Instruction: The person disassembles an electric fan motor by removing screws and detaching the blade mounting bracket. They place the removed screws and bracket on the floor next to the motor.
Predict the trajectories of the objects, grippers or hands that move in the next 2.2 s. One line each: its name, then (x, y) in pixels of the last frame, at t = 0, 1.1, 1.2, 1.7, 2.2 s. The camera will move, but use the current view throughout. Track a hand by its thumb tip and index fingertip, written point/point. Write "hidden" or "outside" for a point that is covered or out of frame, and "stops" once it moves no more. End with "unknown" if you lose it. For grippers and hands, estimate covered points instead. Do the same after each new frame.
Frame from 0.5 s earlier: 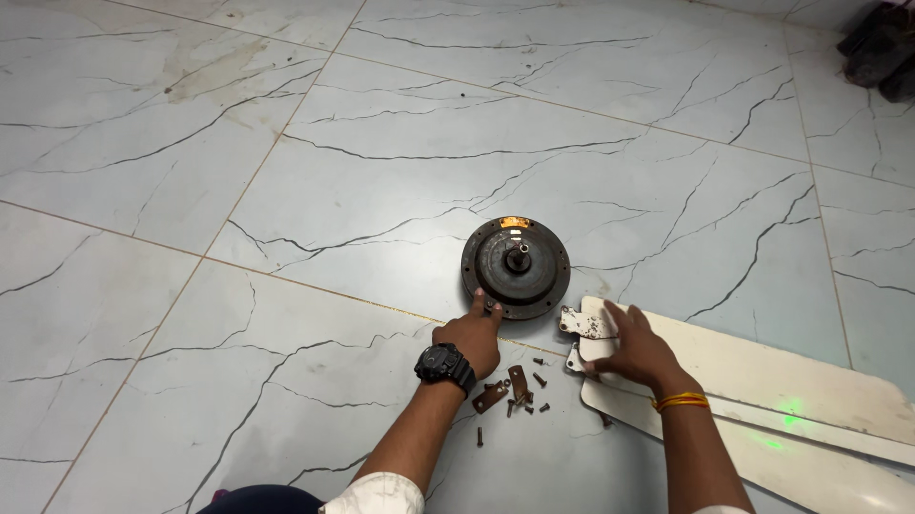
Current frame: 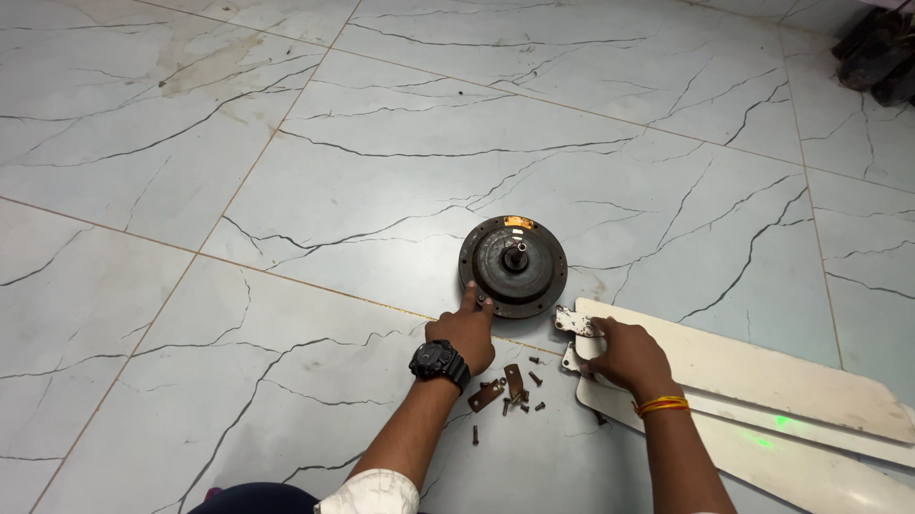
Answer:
right hand: (589, 373)/(596, 325) (583, 388)/(583, 301) (581, 385)/(581, 300) (579, 355)/(590, 279) (576, 351)/(586, 280)

